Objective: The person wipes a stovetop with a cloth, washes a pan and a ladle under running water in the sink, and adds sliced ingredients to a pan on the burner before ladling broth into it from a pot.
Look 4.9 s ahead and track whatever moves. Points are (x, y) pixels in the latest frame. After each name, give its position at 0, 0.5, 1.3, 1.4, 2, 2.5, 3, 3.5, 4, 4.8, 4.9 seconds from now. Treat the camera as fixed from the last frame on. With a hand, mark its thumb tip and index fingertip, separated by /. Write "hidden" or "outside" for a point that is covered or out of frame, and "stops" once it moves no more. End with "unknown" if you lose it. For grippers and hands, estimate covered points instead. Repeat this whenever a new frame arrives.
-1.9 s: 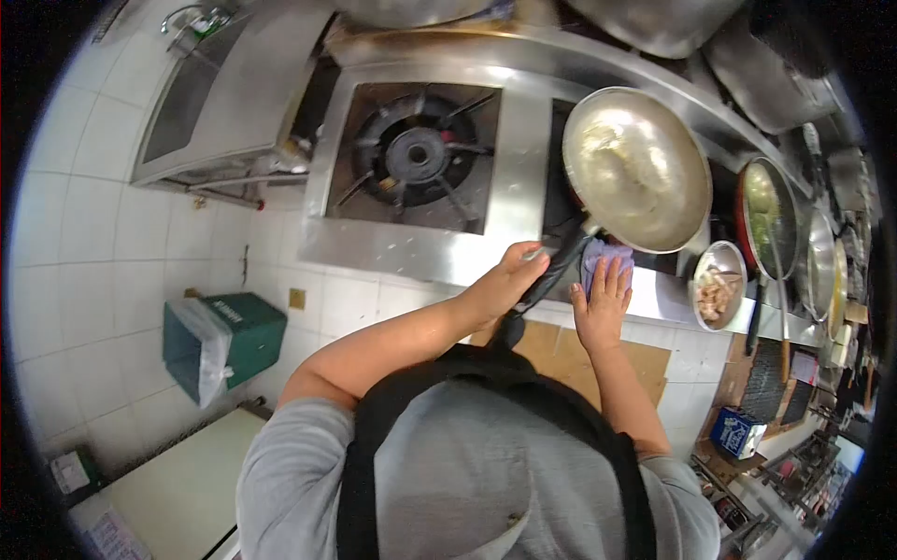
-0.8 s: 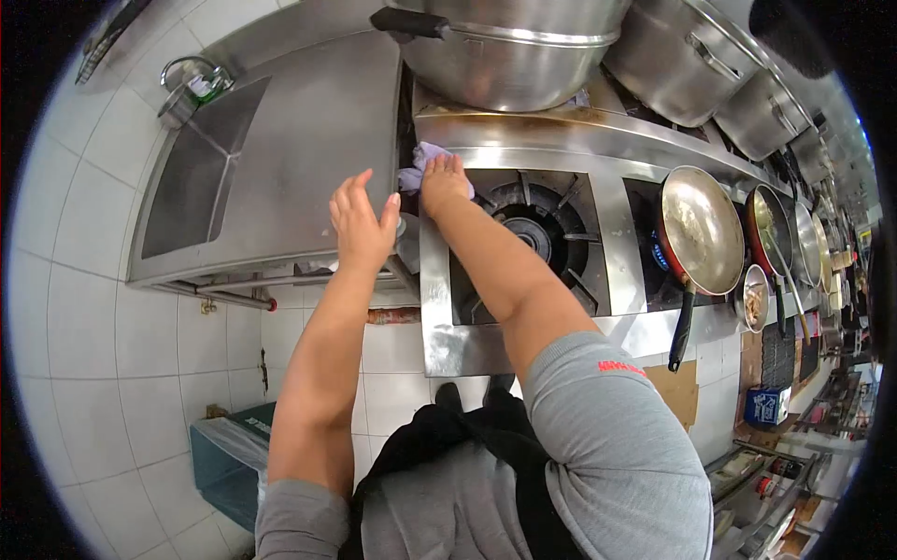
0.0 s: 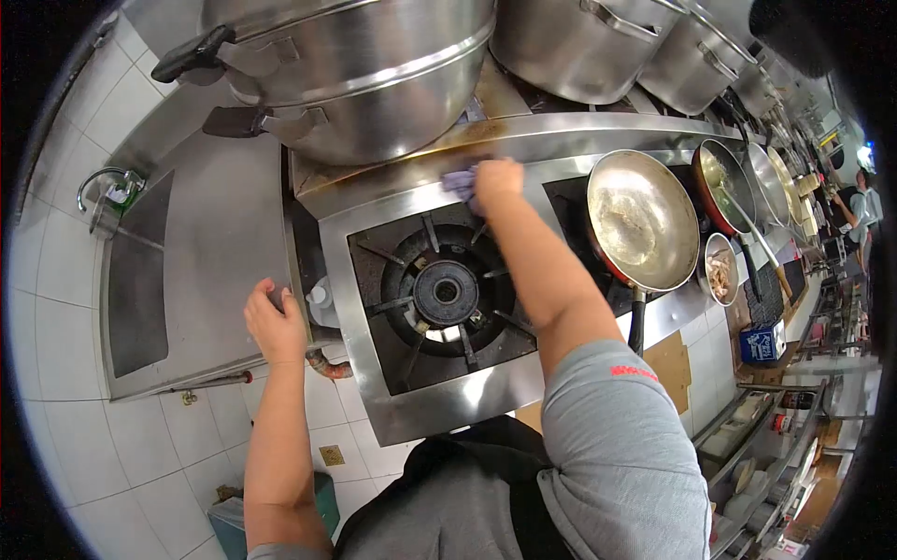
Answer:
purple cloth: (469, 183) (513, 179) (525, 348) (495, 370) (544, 268) (538, 282) (526, 282) (594, 329) (616, 315) (555, 293) (550, 281)
right hand: (484, 176)/(486, 175) (523, 182)/(519, 177) (528, 375)/(533, 346) (500, 400)/(496, 371) (554, 285)/(553, 264) (558, 296)/(557, 288) (549, 287)/(549, 280) (611, 350)/(613, 335) (630, 323)/(632, 312) (569, 310)/(569, 299) (564, 297)/(563, 289)

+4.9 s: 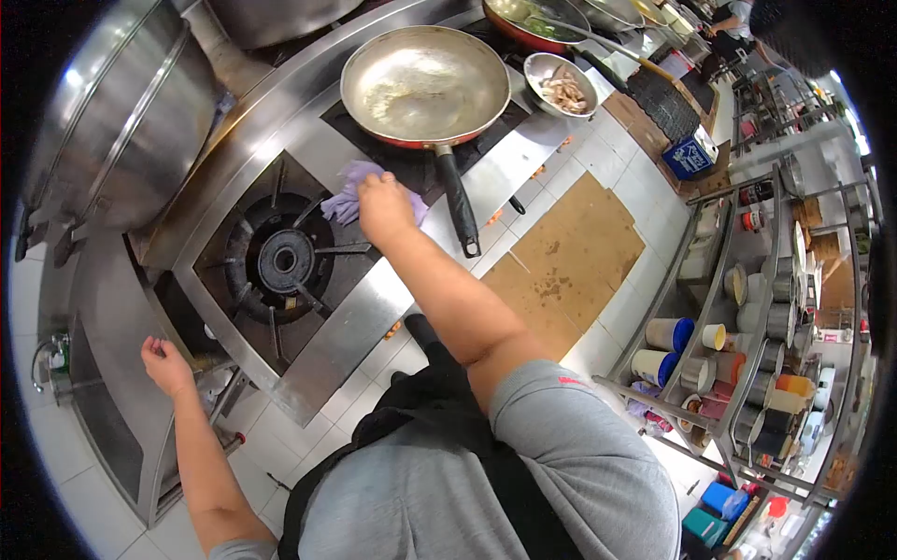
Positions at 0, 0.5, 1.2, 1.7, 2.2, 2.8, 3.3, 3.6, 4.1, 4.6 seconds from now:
purple cloth: (362, 195) (506, 143) (237, 346) (141, 371) (138, 402) stops
red frying pan with silver interior: (425, 85) (425, 85) (425, 85) (425, 85) (425, 85) (425, 85) (425, 85) (425, 85) (397, 113) (423, 90)
left hand: (160, 338)/(151, 336) (161, 340)/(149, 335) (187, 413)/(171, 407) (247, 506)/(240, 501) (189, 457)/(213, 458) (644, 149)/(632, 162) (631, 116)/(627, 124) (619, 154)/(618, 162) (508, 194)/(494, 207) (517, 169)/(504, 183)
right hand: (369, 200)/(366, 193) (518, 152)/(518, 144) (234, 375)/(225, 362) (137, 394)/(124, 366) (213, 459)/(218, 450) (599, 272)/(591, 269) (669, 212)/(661, 213) (652, 178)/(645, 180) (626, 171)/(618, 170) (665, 64)/(649, 72)

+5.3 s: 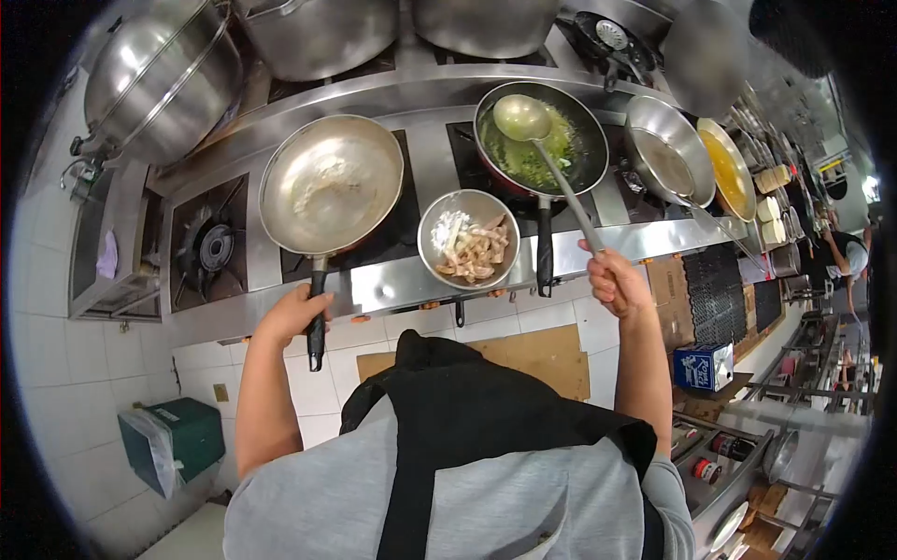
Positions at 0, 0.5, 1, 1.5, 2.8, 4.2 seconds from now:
red frying pan with dark interior and green residue: (541, 139) (541, 139) (545, 135) (529, 163) (46, 273) (117, 235)
long metal ladle with wooden handle: (565, 189) (606, 187) (671, 269) (558, 377) (72, 279) (87, 248)
left hand: (331, 296)/(323, 298) (489, 299)/(478, 301) (605, 204)/(604, 231) (427, 365)/(395, 367) (48, 321)/(50, 322) (87, 175)/(88, 170)
right hand: (600, 251)/(585, 241) (604, 290)/(597, 263) (646, 385)/(646, 348) (540, 489)/(559, 435) (57, 310)/(59, 306) (78, 263)/(80, 264)

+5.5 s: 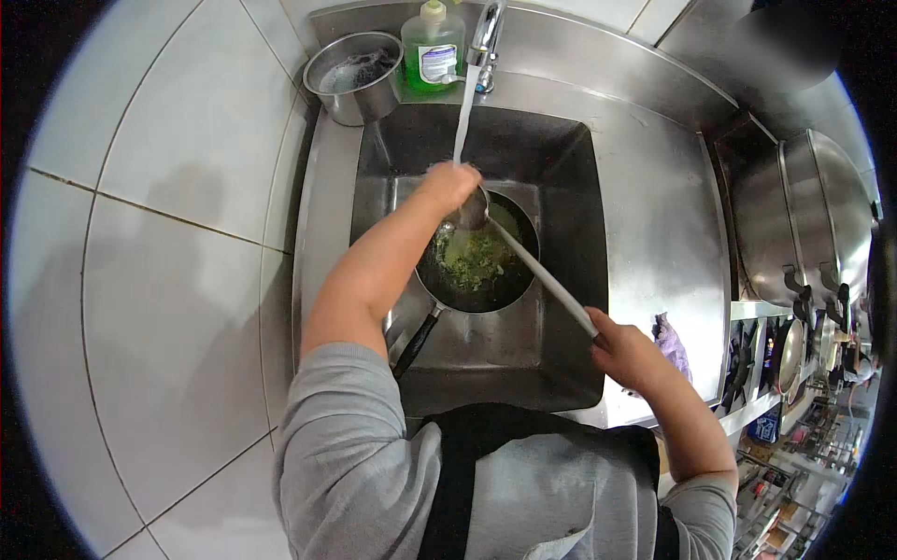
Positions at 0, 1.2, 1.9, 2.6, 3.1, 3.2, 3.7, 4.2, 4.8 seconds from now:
long metal ladle with wooden handle: (535, 269) (499, 259) (537, 248) (543, 270) (551, 243) (537, 260) (563, 318) (578, 352) (677, 431)
left hand: (462, 181)/(462, 179) (435, 171)/(439, 174) (432, 165)/(445, 152) (476, 154)/(466, 154) (439, 199)/(441, 201) (424, 216)/(430, 214) (430, 145)/(435, 145) (485, 216)/(480, 194) (521, 390)/(515, 357)
right hand: (599, 346)/(591, 308) (548, 363)/(545, 314) (614, 339)/(593, 292) (650, 333)/(635, 301) (605, 338)/(573, 330) (588, 342)/(556, 347) (601, 430)/(596, 411) (614, 466)/(628, 446) (661, 499)/(657, 490)

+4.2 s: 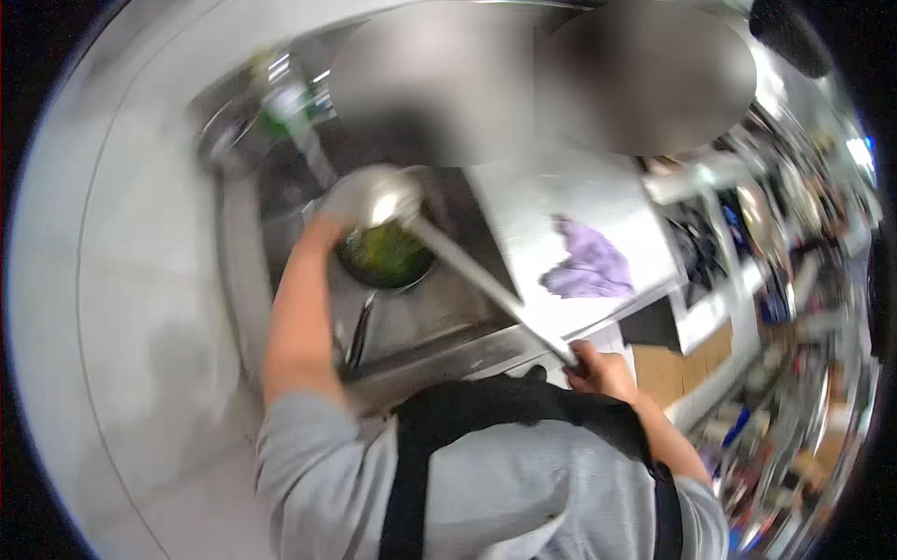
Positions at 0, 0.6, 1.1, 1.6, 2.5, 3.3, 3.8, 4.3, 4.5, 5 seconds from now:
long metal ladle with wooden handle: (471, 270) (623, 310) (735, 339) (819, 374) (776, 340) (808, 308) (787, 314) (830, 245) (819, 233) (817, 230)
left hand: (361, 197)/(355, 183) (418, 318)/(396, 287) (623, 259)/(608, 230) (734, 226)/(722, 218) (771, 321)/(767, 313) (751, 287)/(745, 284) (750, 281)/(744, 279) (776, 291)/(771, 289) (763, 299)/(758, 297) (759, 319)/(754, 321)
right hand: (569, 372)/(573, 345) (656, 396)/(650, 389) (729, 399)/(718, 395) (790, 370)/(790, 371) (772, 368)/(770, 374) (803, 325)/(802, 329) (781, 320)/(779, 321) (827, 260)/(825, 256) (817, 247)/(818, 241) (816, 239)/(814, 237)

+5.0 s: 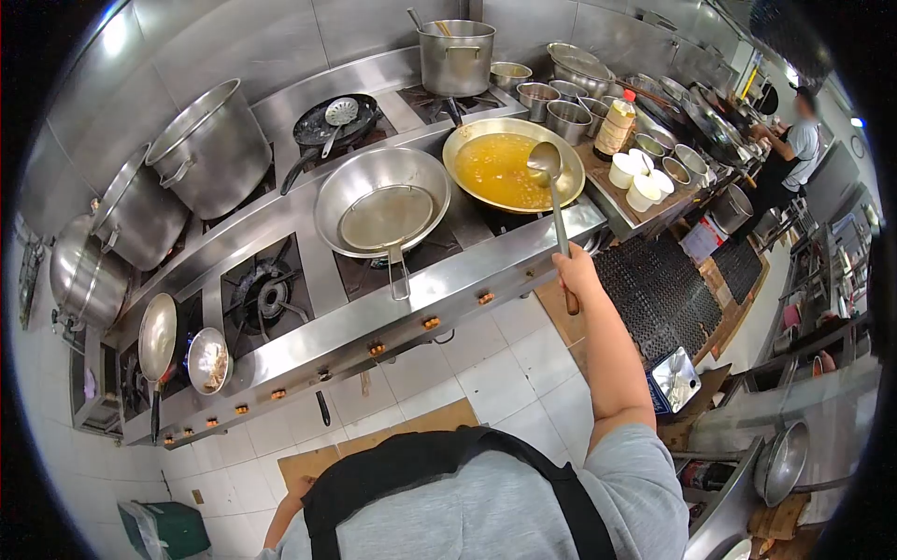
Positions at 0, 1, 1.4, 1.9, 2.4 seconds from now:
long metal ladle with wooden handle: (558, 221) (537, 206) (420, 205) (144, 350) (139, 388)
left hand: (320, 478)/(317, 477) (311, 490)/(310, 489) (305, 486)/(307, 487) (263, 508)/(267, 510) (275, 538)/(280, 539)
right hand: (555, 252)/(556, 250) (551, 228)/(552, 233) (471, 225)/(449, 227) (155, 364)/(159, 364) (149, 392)/(152, 394)

